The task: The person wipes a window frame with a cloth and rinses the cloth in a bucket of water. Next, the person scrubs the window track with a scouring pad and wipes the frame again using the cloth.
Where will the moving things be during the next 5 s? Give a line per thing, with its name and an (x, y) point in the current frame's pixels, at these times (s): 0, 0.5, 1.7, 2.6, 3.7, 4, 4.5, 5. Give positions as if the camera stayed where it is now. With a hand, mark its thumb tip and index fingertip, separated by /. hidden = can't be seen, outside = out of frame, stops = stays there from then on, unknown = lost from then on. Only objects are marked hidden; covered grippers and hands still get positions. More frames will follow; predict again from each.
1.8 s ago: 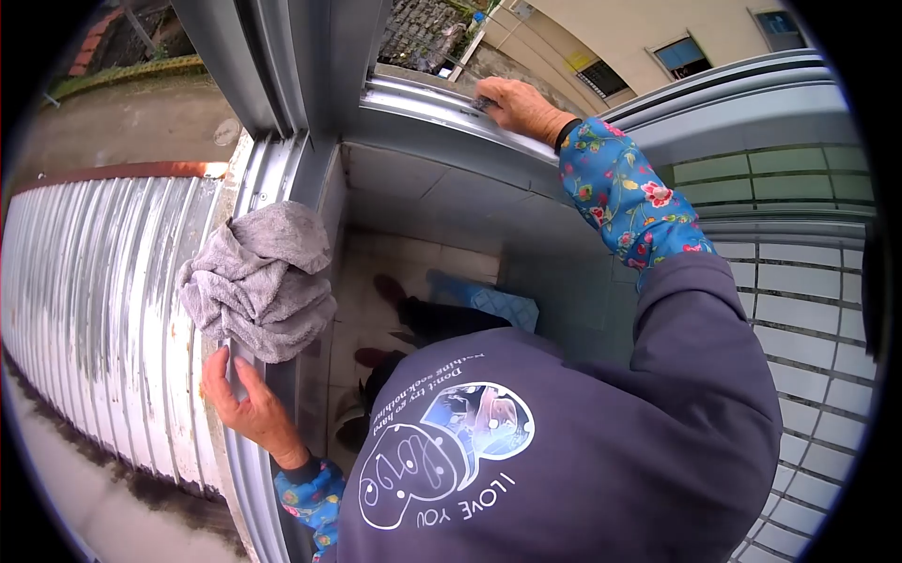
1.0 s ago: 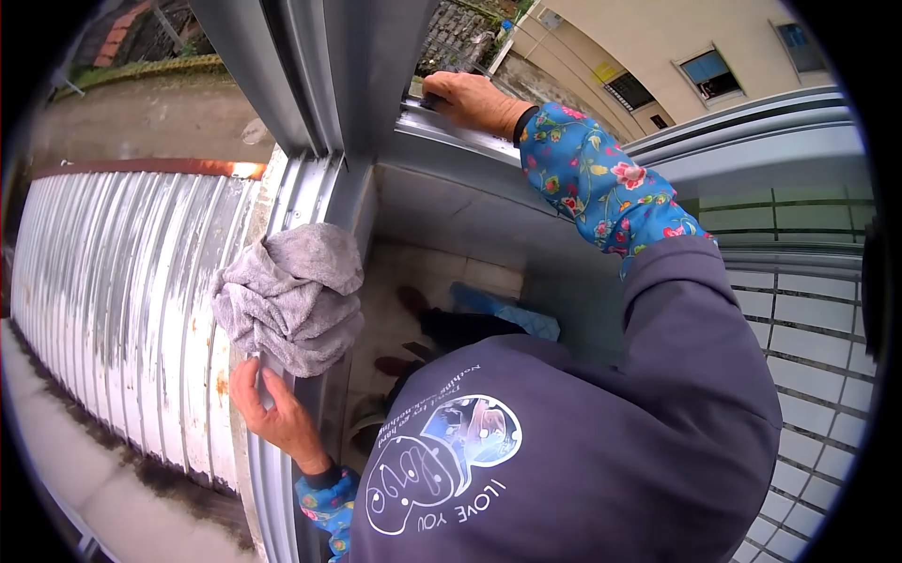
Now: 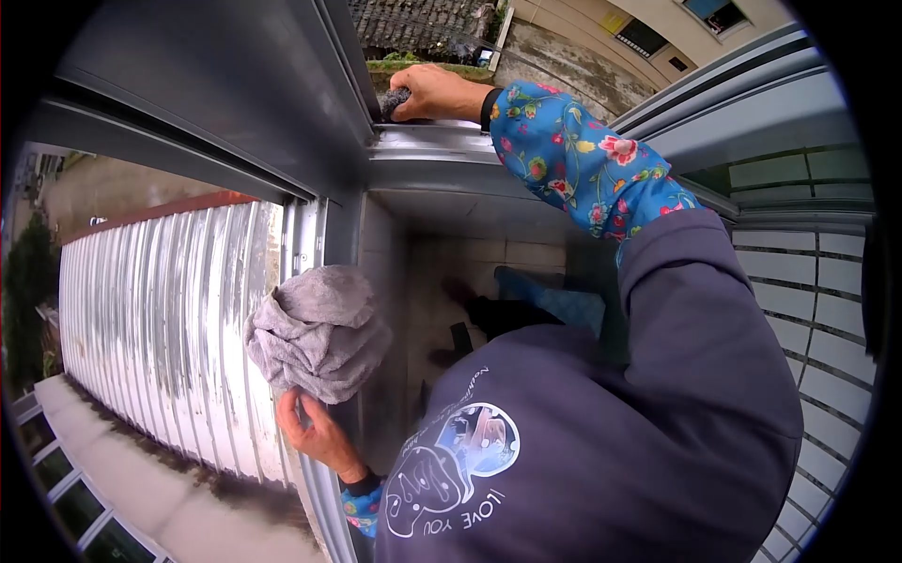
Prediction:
steel wool scouring pad: (395, 101) (550, 122) (510, 118) (559, 142) (591, 132) (588, 142) (581, 138) (579, 129)
left hand: (303, 400)/(294, 392) (301, 403)/(291, 394) (303, 404)/(291, 395) (557, 119)/(553, 104) (589, 138)/(591, 130) (580, 140)/(587, 141) (571, 139)/(576, 144) (579, 138)/(579, 133)
right hand: (394, 118)/(399, 98) (553, 127)/(552, 118) (523, 123)/(515, 117) (583, 245)/(594, 196) (619, 302)/(621, 296) (617, 309)/(619, 305) (615, 317)/(616, 312) (626, 307)/(626, 303)

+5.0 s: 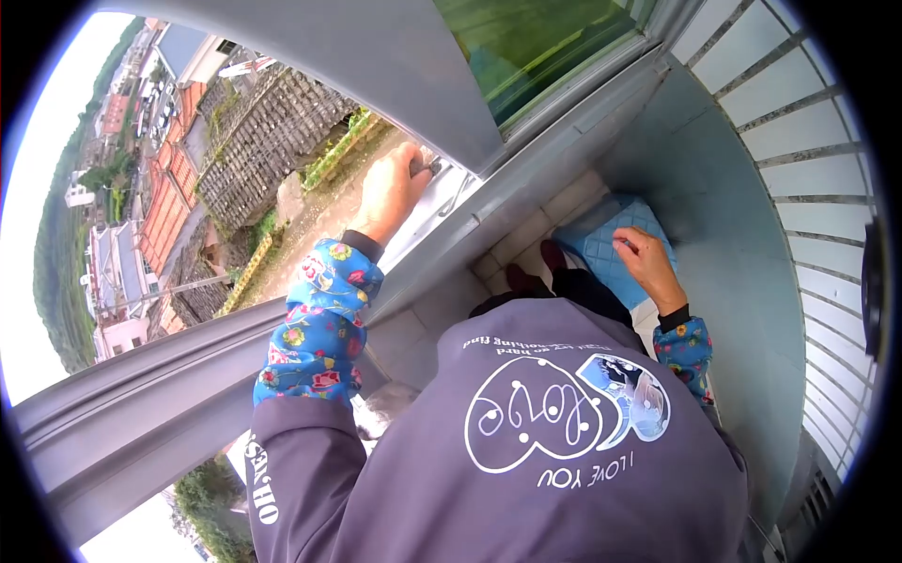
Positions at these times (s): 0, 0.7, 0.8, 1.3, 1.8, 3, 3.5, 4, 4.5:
steel wool scouring pad: (419, 166) (418, 173) (378, 209) (413, 173) (402, 212) (349, 268) (333, 283) hidden hidden
left hand: (425, 173)/(423, 168) (414, 184)/(413, 178) (387, 213)/(384, 211) (414, 182)/(415, 176) (410, 206)/(405, 202) (352, 272)/(349, 271) (341, 287)/(338, 284) (346, 282)/(346, 285) (364, 268)/(365, 267)
right hand: (617, 247)/(617, 240) (633, 261)/(632, 255) (631, 256)/(631, 252) (634, 246)/(634, 244) (636, 249)/(637, 247) (641, 250)/(640, 249) (631, 241)/(631, 242) (635, 251)/(633, 253) (632, 250)/(631, 253)

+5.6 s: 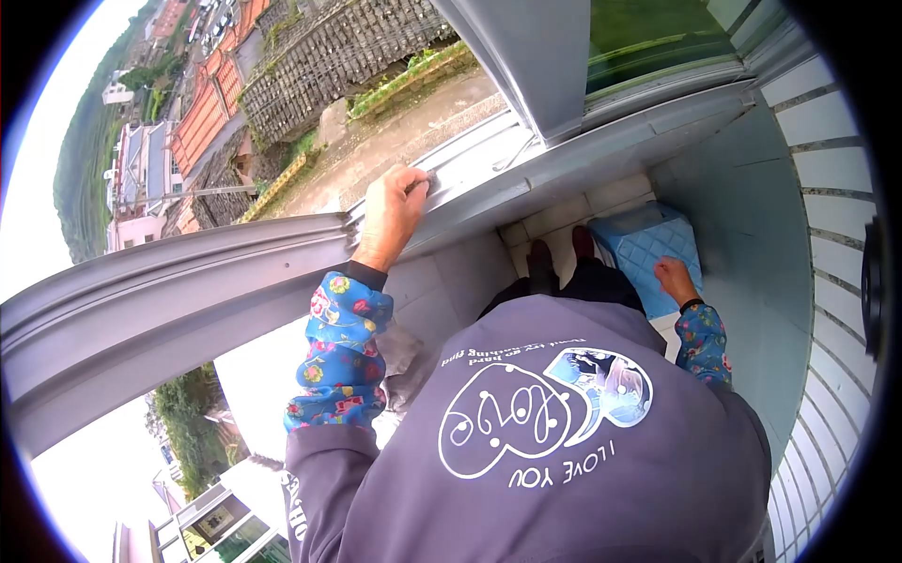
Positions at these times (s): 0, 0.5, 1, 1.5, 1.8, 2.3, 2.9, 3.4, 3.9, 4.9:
steel wool scouring pad: (419, 184) (459, 173) (461, 163) (397, 205) (434, 181) (402, 183) (410, 240) (374, 223) (351, 219) (379, 186)
gray cloth: (403, 366) (403, 366) (403, 366) (403, 366) (403, 366) (403, 366) (403, 366) (403, 366) (349, 413) (370, 397)
left hand: (424, 184)/(424, 179) (461, 187)/(464, 180) (469, 178)/(461, 168) (411, 212)/(401, 208) (441, 194)/(431, 188) (400, 185)/(396, 177) (384, 225)/(374, 222) (412, 317)/(380, 301) (378, 408)/(349, 409) (384, 403)/(370, 401)
right hand: (657, 265)/(656, 269) (660, 265)/(658, 267) (665, 277)/(665, 286) (666, 298)/(662, 303) (676, 289)/(672, 294) (678, 270)/(677, 275) (509, 249)/(491, 211) (372, 220)/(352, 222) (361, 222)/(348, 217) (362, 201)/(372, 184)

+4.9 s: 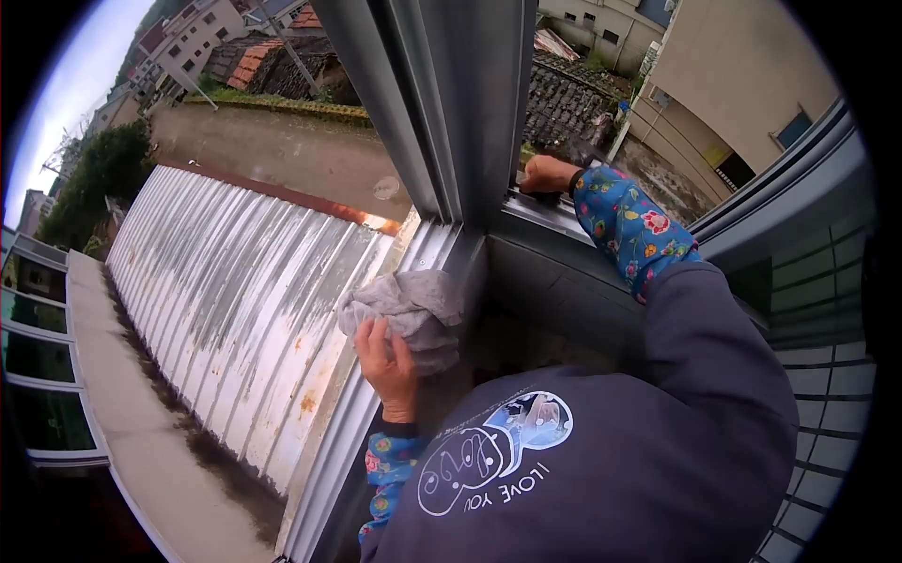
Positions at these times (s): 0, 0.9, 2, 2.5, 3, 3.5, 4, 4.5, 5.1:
steel wool scouring pad: (544, 194) (546, 207) (514, 198) (513, 200) (526, 208) (542, 219) (428, 461) (411, 545) outside
gray cloth: (406, 318) (421, 316) (419, 315) (420, 318) (408, 315) (393, 321) (390, 360) stops
left hand: (394, 336)/(385, 322) (396, 333)/(396, 323) (394, 330)/(395, 320) (395, 331)/(397, 320) (401, 336)/(398, 324) (396, 346)/(387, 336) (445, 463)/(406, 454) (414, 542)/(403, 540) outside
right hand: (524, 188)/(541, 188) (531, 195)/(535, 190) (521, 207)/(509, 202) (521, 209)/(512, 200) (509, 211)/(504, 205) (533, 221)/(524, 213) (427, 460)/(415, 458) (406, 551)/(395, 546) (426, 548)/(419, 544)

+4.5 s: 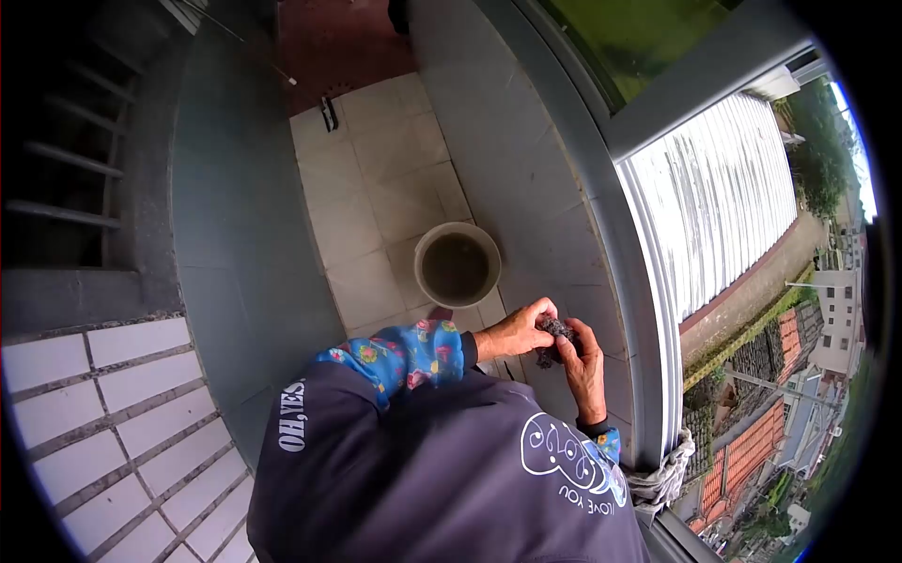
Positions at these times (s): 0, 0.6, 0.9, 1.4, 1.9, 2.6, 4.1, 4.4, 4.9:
steel wool scouring pad: (552, 339) (311, 173) (313, 146) (315, 124) stops
left hand: (550, 341)/(554, 323) (303, 177)/(291, 183) (327, 216)/(330, 213) (307, 45)/(365, 33) outside (379, 40)/(407, 54) (391, 208)/(399, 229) (406, 207)/(412, 226) (440, 218)/(441, 236)
right hand: (562, 342)/(569, 326) (510, 316)/(515, 306) (520, 310)/(522, 299) (519, 289)/(516, 286) (444, 235)/(451, 228) (428, 219)/(432, 223) (460, 271)/(459, 273) (487, 294)/(492, 295) (676, 470)/(686, 485)

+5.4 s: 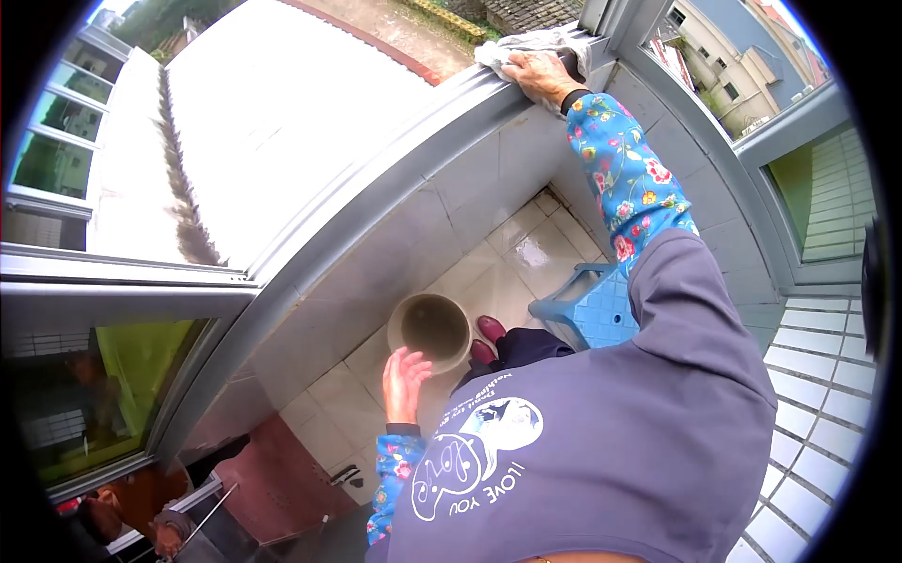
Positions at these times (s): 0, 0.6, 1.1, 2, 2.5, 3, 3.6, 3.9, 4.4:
gray cloth: (533, 56) (556, 220) (696, 127) (683, 102) (676, 100) (682, 101) (708, 142) (732, 168) (701, 142)
left hand: (395, 353)/(405, 347) (501, 190)/(505, 167) (683, 139)/(676, 144) (699, 92)/(699, 96) (691, 76)/(691, 80) (688, 74)/(688, 78) (719, 118)/(716, 120) (739, 140)/(737, 141) (710, 120)/(707, 122)
right hand: (509, 71)/(512, 67) (639, 144)/(614, 145) (740, 79)/(731, 78) (659, 64)/(662, 54) (651, 53)/(652, 50) (655, 63)/(649, 55) (709, 99)/(703, 94) (732, 124)/(733, 126) (697, 102)/(696, 101)

